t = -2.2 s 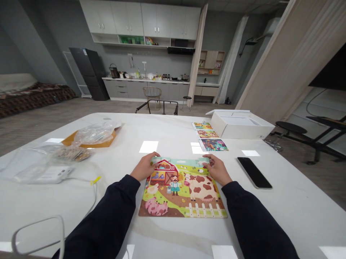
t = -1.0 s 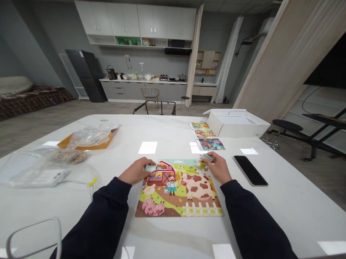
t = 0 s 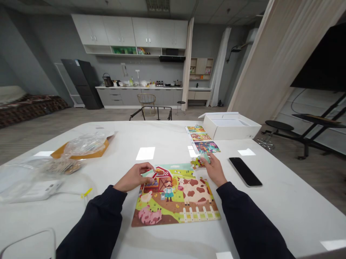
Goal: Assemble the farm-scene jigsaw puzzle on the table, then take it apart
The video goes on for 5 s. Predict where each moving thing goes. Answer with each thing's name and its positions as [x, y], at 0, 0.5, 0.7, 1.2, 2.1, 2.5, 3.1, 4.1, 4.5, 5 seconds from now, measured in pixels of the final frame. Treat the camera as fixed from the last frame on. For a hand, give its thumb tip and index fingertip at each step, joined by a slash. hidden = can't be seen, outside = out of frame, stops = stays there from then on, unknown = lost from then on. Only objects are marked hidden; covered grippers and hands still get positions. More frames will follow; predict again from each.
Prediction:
stack of jigsaw pieces: [149, 173] [165, 175] [166, 175] [146, 163] [158, 167] [157, 164] [168, 168] [163, 162] [167, 165] [162, 164]
left hand: [156, 182]/[155, 174] [174, 179]/[171, 171] [175, 180]/[173, 171] [153, 161]/[152, 163] [160, 172]/[162, 167] [161, 168]/[162, 158] [174, 171]/[175, 164] [168, 161]/[167, 161] [173, 165]/[171, 163] [166, 165]/[164, 164]
right hand: [200, 157]/[202, 158] [181, 168]/[185, 171] [178, 172]/[178, 175] [183, 163]/[181, 157] [187, 167]/[187, 164] [185, 163]/[187, 164] [182, 163]/[185, 162] [182, 166]/[181, 162] [177, 162]/[175, 159] [180, 174]/[177, 168]

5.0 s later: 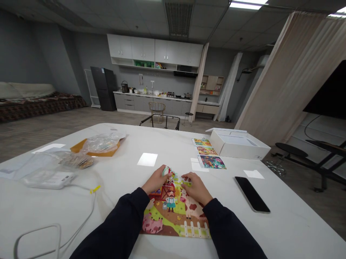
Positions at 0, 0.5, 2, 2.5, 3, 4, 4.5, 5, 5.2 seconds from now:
stack of jigsaw pieces: [168, 172] [174, 174] [147, 190] [147, 188] [149, 180] [151, 182] [149, 177] [146, 167] [165, 175]
left hand: [172, 173]/[169, 173] [175, 177]/[177, 172] [145, 197]/[152, 188] [146, 196]/[154, 189] [150, 187]/[155, 177] [152, 189]/[152, 182] [154, 180]/[148, 177] [154, 167]/[147, 166] [171, 176]/[165, 173]
right hand: [184, 185]/[181, 178] [183, 185]/[180, 179] [204, 208]/[201, 188] [204, 208]/[201, 188] [202, 191]/[202, 182] [200, 182]/[202, 180] [199, 175]/[202, 175] [197, 175]/[201, 179] [189, 175]/[185, 177]

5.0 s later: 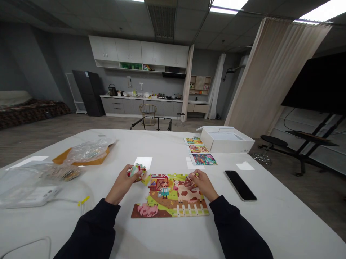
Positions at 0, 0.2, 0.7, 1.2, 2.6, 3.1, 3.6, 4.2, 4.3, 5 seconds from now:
stack of jigsaw pieces: [137, 171] [157, 178] [165, 183] [165, 185] [167, 188] [164, 184] [165, 185] [166, 185] [167, 187] [161, 182]
left hand: [145, 170]/[139, 170] [162, 178]/[157, 176] [171, 184]/[164, 180] [171, 182]/[169, 178] [173, 189]/[173, 182] [170, 185]/[168, 178] [170, 186]/[168, 179] [172, 188]/[171, 180] [173, 189]/[173, 181] [167, 181]/[164, 179]
right hand: [188, 174]/[193, 177] [181, 175]/[177, 177] [173, 180]/[176, 183] [177, 177]/[169, 175] [189, 187]/[193, 182] [200, 212]/[196, 194] [206, 218]/[200, 201] [198, 197]/[200, 193] [189, 193]/[193, 187] [192, 220]/[192, 202]

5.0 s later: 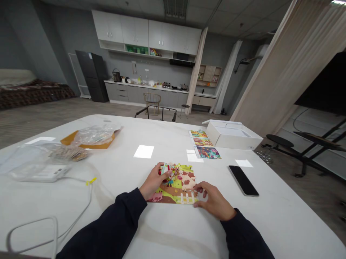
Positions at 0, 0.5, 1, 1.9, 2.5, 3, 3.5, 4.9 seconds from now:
stack of jigsaw pieces: [166, 170] [166, 172] [169, 173] [165, 172] [163, 169] [161, 165] [157, 163] [147, 160]
left hand: [173, 170]/[169, 167] [174, 173]/[170, 168] [176, 175]/[173, 169] [172, 171]/[169, 167] [169, 167]/[171, 167] [166, 163]/[168, 162] [160, 159]/[161, 160] [150, 157]/[153, 156]
right hand: [194, 207]/[195, 192] [194, 205]/[194, 191] [183, 184]/[186, 170] [184, 187]/[180, 189] [186, 182]/[190, 175] [173, 193]/[174, 174] [172, 191]/[168, 191] [156, 199]/[155, 192]

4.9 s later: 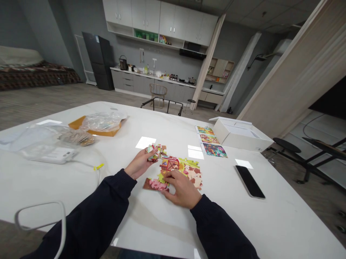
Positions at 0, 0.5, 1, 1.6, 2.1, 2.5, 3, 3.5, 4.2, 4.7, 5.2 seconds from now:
stack of jigsaw pieces: [156, 152] [157, 153] [167, 166] [171, 167] [172, 166] [171, 165] [173, 167] [183, 166] [162, 149] [145, 144] [143, 145]
left hand: [159, 149]/[161, 148] [159, 149]/[162, 149] [170, 163]/[171, 164] [173, 166]/[176, 162] [173, 166]/[176, 158] [171, 163]/[174, 157] [177, 166]/[177, 161] [183, 173]/[184, 160] [165, 152]/[161, 146] [147, 143]/[142, 149] [145, 142]/[138, 140]
right hand: [163, 190]/[162, 184] [175, 170]/[169, 171] [177, 172]/[176, 160] [176, 174]/[173, 164] [181, 170]/[175, 166] [180, 167]/[177, 165] [184, 161]/[181, 161] [191, 160]/[183, 154] [203, 155]/[191, 151] [202, 154]/[196, 153] [202, 155]/[195, 154]

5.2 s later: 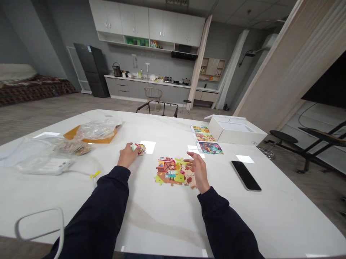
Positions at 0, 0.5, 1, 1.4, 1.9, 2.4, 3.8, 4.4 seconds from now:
small bunch of jigsaw pieces: hidden hidden hidden hidden [164, 159] [167, 159] [179, 160] [173, 157]
left hand: [139, 146]/[133, 145] [143, 152]/[134, 141] [140, 151]/[133, 141] [164, 162]/[167, 154] [162, 163]/[167, 160] [169, 162]/[171, 158] [183, 161]/[182, 158] [179, 159]/[177, 152]
right hand: [194, 153]/[189, 154] [194, 154]/[188, 154] [196, 153]/[195, 152] [189, 167]/[190, 156] [188, 166]/[188, 154] [189, 163]/[187, 161] [187, 158]/[185, 156] [194, 189]/[192, 176]

